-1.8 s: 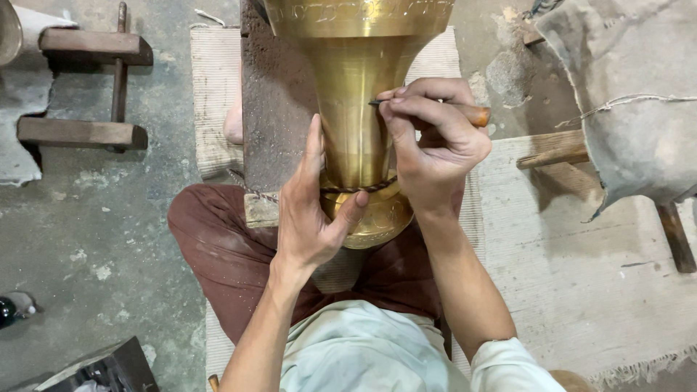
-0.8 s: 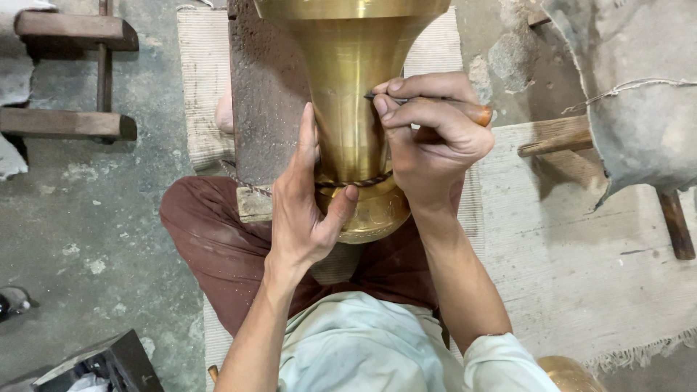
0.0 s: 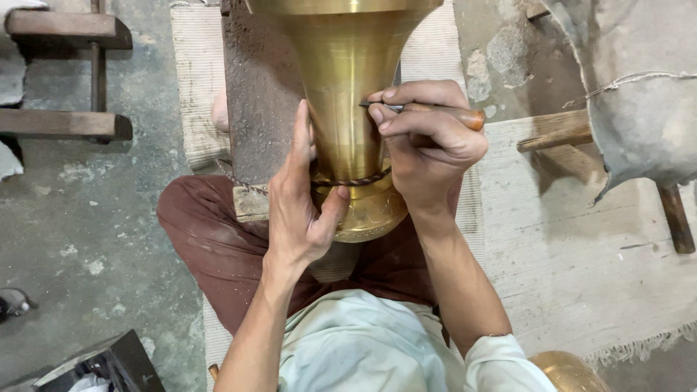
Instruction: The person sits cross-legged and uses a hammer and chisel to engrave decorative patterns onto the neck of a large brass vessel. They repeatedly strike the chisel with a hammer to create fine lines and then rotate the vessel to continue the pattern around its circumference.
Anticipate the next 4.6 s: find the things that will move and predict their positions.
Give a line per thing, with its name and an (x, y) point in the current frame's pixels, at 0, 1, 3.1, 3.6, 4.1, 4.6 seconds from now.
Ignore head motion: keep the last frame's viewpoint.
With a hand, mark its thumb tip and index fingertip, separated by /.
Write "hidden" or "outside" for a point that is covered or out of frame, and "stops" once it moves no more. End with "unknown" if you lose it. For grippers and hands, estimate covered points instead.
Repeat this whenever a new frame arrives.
large brass vessel: (346, 72) (345, 71) (333, 63) (329, 65) (344, 66) (349, 72)
wooden-handled engraving tool: (425, 111) (421, 137) hidden hidden hidden (432, 110)
left hand: (340, 188)/(299, 103) (342, 192)/(298, 102) (318, 165)/(304, 78) (321, 151)/(309, 80) (320, 146)/(332, 86) (354, 201)/(310, 90)
right hand: (374, 107)/(385, 126) (371, 135)/(382, 153) unknown

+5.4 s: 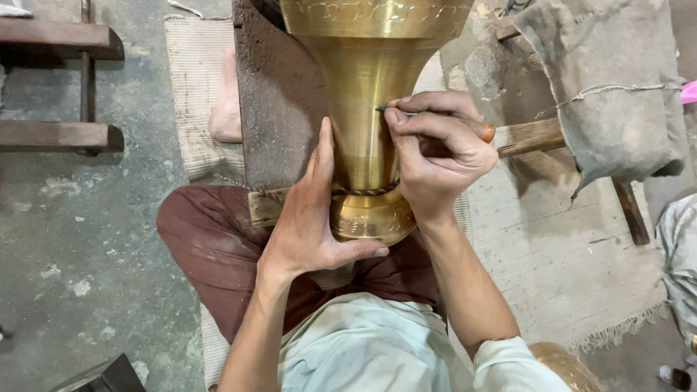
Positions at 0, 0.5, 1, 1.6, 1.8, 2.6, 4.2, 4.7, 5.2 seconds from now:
large brass vessel: (366, 87) (366, 89) (368, 90) (366, 88) (366, 89) (366, 87) (346, 84) (340, 80) (349, 67)
wooden-handled engraving tool: (438, 120) (436, 123) (437, 130) (433, 139) (433, 143) (426, 166) hidden hidden hidden
left hand: (390, 254)/(321, 118) (390, 254)/(318, 118) (392, 262)/(323, 116) (391, 259)/(324, 118) (392, 260)/(323, 117) (392, 257)/(323, 117) (362, 196)/(309, 80) (338, 176)/(320, 86) (348, 153)/(330, 64)
right hand: (388, 112)/(397, 121) (388, 115)/(396, 125) (387, 122)/(397, 139) (385, 135)/(395, 150) (384, 138)/(394, 153) (379, 165)/(390, 180) unknown

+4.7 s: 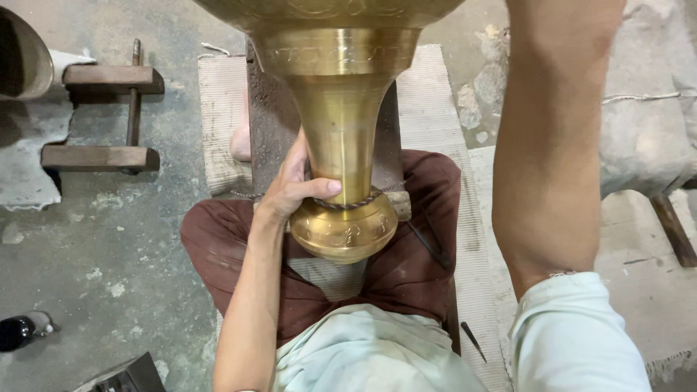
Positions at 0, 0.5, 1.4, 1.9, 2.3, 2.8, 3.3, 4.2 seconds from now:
wooden-handled engraving tool: hidden hidden (411, 117) (410, 119) (409, 120) (411, 122) (409, 134) (406, 155)
left hand: (335, 191)/(324, 110) (342, 169)/(331, 91) (355, 177)/(308, 93) (351, 175)/(308, 93) (350, 173)/(308, 93) (345, 170)/(308, 94) (340, 168)/(306, 94) (333, 159)/(305, 93)

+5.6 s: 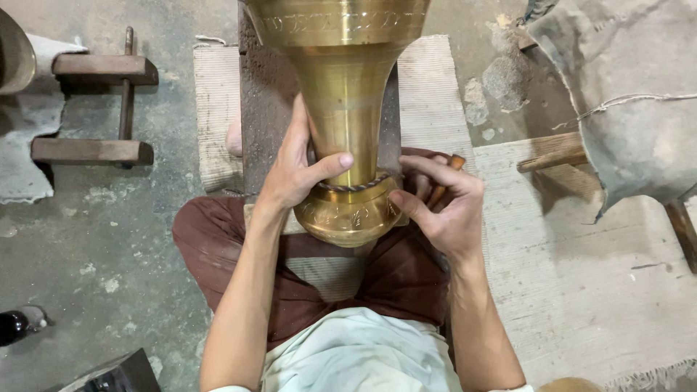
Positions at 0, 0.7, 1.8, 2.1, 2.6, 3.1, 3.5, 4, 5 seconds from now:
wooden-handled engraving tool: (442, 185) (417, 210) (431, 238) (403, 250) (419, 125) (401, 117) (403, 117) (400, 120) (399, 131)
dark twisted rope: (346, 189) (344, 190) (348, 199) (345, 255) (258, 206) stops
left hand: (352, 162)/(318, 77) (313, 99)/(317, 57) (305, 98)/(340, 92) (337, 149)/(312, 108) (344, 189)/(304, 136) (347, 191)/(304, 135) (350, 184)/(307, 134) (346, 188)/(302, 135) (339, 191)/(300, 135)
right hand: (388, 197)/(403, 160) (362, 248)/(374, 191) (383, 237)/(391, 215) (368, 273)/(363, 250) (374, 140)/(378, 124) (358, 123)/(357, 118) (358, 121)/(359, 121) (349, 124)/(358, 138) (356, 139)/(364, 157)

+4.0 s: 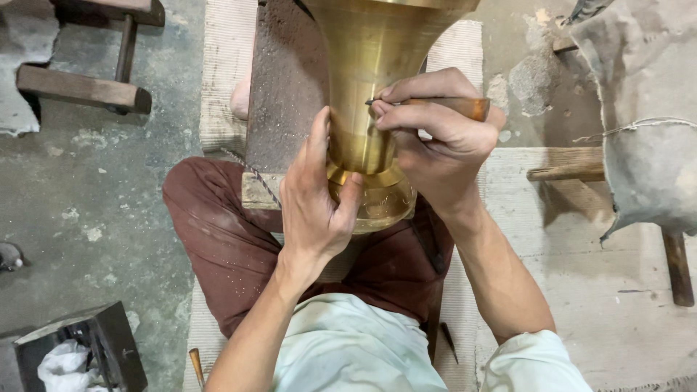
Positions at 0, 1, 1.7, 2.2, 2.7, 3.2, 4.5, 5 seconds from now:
large brass vessel: (371, 63) (366, 64) (363, 70) (361, 68) (358, 69) (355, 70) (356, 60) (366, 54)
wooden-handled engraving tool: (430, 106) (427, 119) (425, 126) (427, 129) (427, 129) (425, 130) (510, 62) (484, 82)
left hand: (357, 171)/(319, 106) (349, 172)/(317, 105) (345, 176)/(315, 105) (340, 179)/(317, 106) (338, 178)/(313, 106) (337, 181)/(310, 107) (346, 177)/(314, 102) (353, 180)/(319, 80)
right hand: (374, 102)/(381, 119) (377, 119)/(385, 140) (373, 132)/(383, 147) (375, 137)/(388, 152) (379, 145)/(389, 155) (377, 148)/(392, 160) (470, 51)/(484, 26) unknown

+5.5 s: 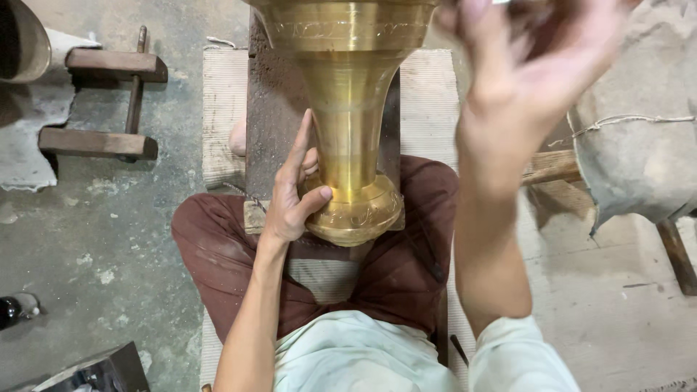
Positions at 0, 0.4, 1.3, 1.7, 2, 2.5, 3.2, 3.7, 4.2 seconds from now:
wooden-handled engraving tool: (431, 118) (421, 129) (423, 132) (426, 136) (427, 139) (425, 148) (424, 156) (426, 159) (421, 167)
left hand: (328, 197)/(306, 113) (357, 230)/(308, 126) (369, 256)/(308, 129) (374, 256)/(310, 131) (376, 254)/(312, 131) (377, 252)/(313, 131) (381, 251)/(315, 131) stops
right hand: (456, 25)/outside (391, 130)/(400, 117) (389, 131)/(398, 130) (392, 135)/(399, 137) (391, 140)/(401, 143) (387, 149)/(395, 150) (384, 156)/(394, 158) (386, 158)/(395, 160) (381, 164)/(387, 169)

